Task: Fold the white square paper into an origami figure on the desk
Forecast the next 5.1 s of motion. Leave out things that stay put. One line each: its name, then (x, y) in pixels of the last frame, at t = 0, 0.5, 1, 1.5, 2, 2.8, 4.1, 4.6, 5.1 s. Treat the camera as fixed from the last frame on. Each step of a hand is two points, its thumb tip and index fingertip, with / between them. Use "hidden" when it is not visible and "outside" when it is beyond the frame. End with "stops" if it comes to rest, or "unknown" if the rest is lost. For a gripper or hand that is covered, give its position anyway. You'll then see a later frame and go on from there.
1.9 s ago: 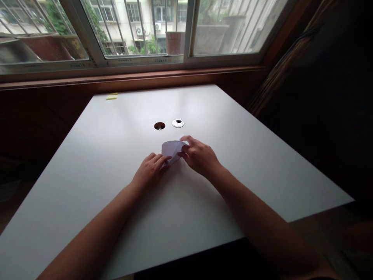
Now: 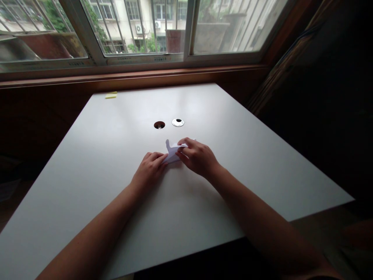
white folded origami paper: (173, 153) (173, 153) (174, 150) (173, 152) (176, 148) (175, 143) (167, 159) (159, 167) (153, 157)
left hand: (166, 163)/(170, 155) (167, 163)/(170, 156) (167, 164)/(169, 162) (166, 164)/(168, 162) (167, 167)/(175, 159) (172, 172)/(178, 162) (164, 168)/(159, 149) (164, 169)/(158, 145) (144, 149)/(140, 139)
right hand: (179, 152)/(180, 152) (180, 152)/(177, 150) (175, 156)/(172, 148) (178, 154)/(174, 150) (179, 154)/(179, 156) (183, 145)/(184, 130) (175, 162)/(170, 148) (171, 168)/(162, 161) (174, 164)/(171, 159)

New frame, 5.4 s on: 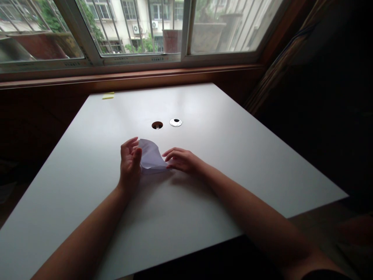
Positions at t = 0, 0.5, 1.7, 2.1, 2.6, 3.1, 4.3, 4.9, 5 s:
white folded origami paper: (151, 157) (153, 161) (161, 151) (161, 151) (156, 154) (154, 155) (155, 163) (159, 163) (160, 162)
left hand: (139, 150)/(136, 140) (144, 148)/(142, 140) (158, 161)/(158, 160) (159, 161)/(162, 156) (163, 164)/(156, 145) (153, 157)/(138, 136) (135, 157)/(146, 160) (148, 139)/(154, 141) (150, 143)/(152, 146)
right hand: (168, 168)/(167, 163) (165, 175)/(164, 165) (174, 160)/(174, 161) (173, 161)/(170, 157) (169, 162)/(168, 160) (173, 163)/(172, 166) (178, 171)/(175, 173) (185, 165)/(185, 166) (185, 164)/(185, 165)

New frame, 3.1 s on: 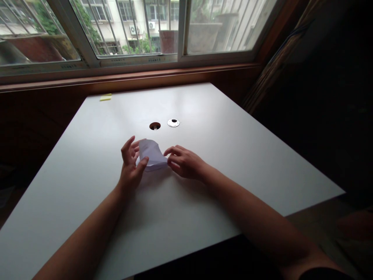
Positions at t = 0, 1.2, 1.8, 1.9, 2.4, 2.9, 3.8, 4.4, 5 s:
white folded origami paper: (151, 156) (152, 165) (156, 164) (157, 164) (163, 155) (167, 153) (171, 150) (168, 168) (167, 167)
left hand: (150, 159)/(134, 138) (132, 159)/(143, 161) (144, 140)/(150, 142) (146, 145)/(148, 148) (156, 147)/(153, 147) (157, 159)/(155, 153) (164, 164)/(163, 165) (163, 171)/(160, 144) (161, 168)/(155, 163)
right hand: (170, 164)/(169, 167) (175, 172)/(173, 174) (182, 166)/(182, 167) (182, 164)/(182, 165) (175, 169)/(173, 161) (177, 161)/(176, 161) (173, 160)/(179, 155) (177, 176)/(172, 170) (175, 170)/(172, 155)

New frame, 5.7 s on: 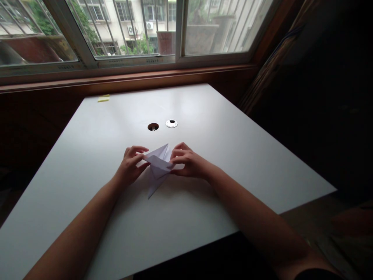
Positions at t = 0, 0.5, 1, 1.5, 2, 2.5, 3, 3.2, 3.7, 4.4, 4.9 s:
white folded origami paper: (159, 164) (154, 170) (155, 171) (160, 167) (161, 166) (159, 162) (159, 162) (158, 164) (156, 166) (155, 162) (153, 162)
left hand: (151, 163)/(149, 162) (148, 163)/(152, 160) (149, 171)/(146, 170) (149, 174)/(153, 164) (154, 174)/(156, 164) (154, 173)/(156, 165) (153, 172)/(156, 163) (151, 170)/(154, 160) (154, 182)/(152, 155) (154, 178)/(149, 155) (154, 179)/(146, 148)
right hand: (171, 174)/(171, 170) (164, 177)/(157, 174) (163, 179)/(159, 171) (167, 172)/(163, 171) (167, 169)/(162, 169) (162, 172)/(154, 164) (161, 176)/(153, 160) (162, 177)/(154, 159) (162, 178)/(154, 158) (160, 184)/(153, 156) (161, 175)/(159, 163)

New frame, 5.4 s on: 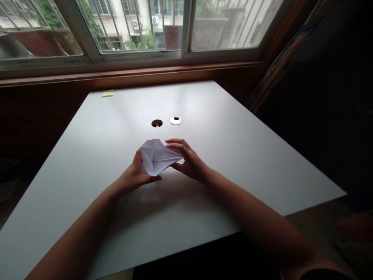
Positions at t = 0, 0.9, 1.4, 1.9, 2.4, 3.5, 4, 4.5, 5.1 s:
white folded origami paper: (158, 157) (156, 158) (156, 157) (155, 156) (155, 159) (151, 157) (150, 158) (151, 158) (154, 158)
left hand: (160, 178)/(147, 142) (159, 174)/(146, 143) (160, 169)/(149, 143) (158, 165)/(153, 145) (161, 171)/(154, 146) unknown
right hand: (169, 163)/(166, 148) (169, 164)/(164, 155) (170, 167)/(164, 161) (167, 164)/(165, 162) (166, 166)/(164, 159) (161, 166)/(160, 152) (162, 167)/(159, 155) stops

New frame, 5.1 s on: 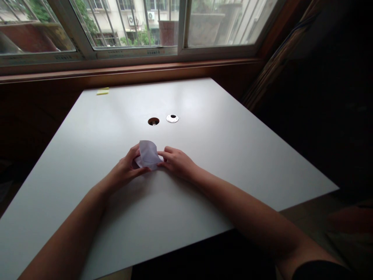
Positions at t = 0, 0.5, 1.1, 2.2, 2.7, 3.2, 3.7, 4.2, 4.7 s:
white folded origami paper: (149, 156) (143, 154) (141, 155) (141, 164) (144, 163) (149, 161) (150, 162) (151, 160) (153, 155)
left hand: (149, 169)/(144, 146) (148, 163)/(144, 144) (144, 160)/(143, 146) (145, 165)/(142, 157) (138, 159)/(139, 156) (140, 156)/(140, 155) (144, 153)/(139, 157) (145, 151)/(143, 155) (143, 149)/(143, 149)
right hand: (158, 165)/(156, 155) (158, 165)/(151, 155) (157, 171)/(150, 159) (159, 175)/(159, 169) (160, 174)/(161, 171) (161, 173)/(161, 170) (160, 177)/(161, 172) (160, 172)/(160, 171) (161, 171)/(161, 171)

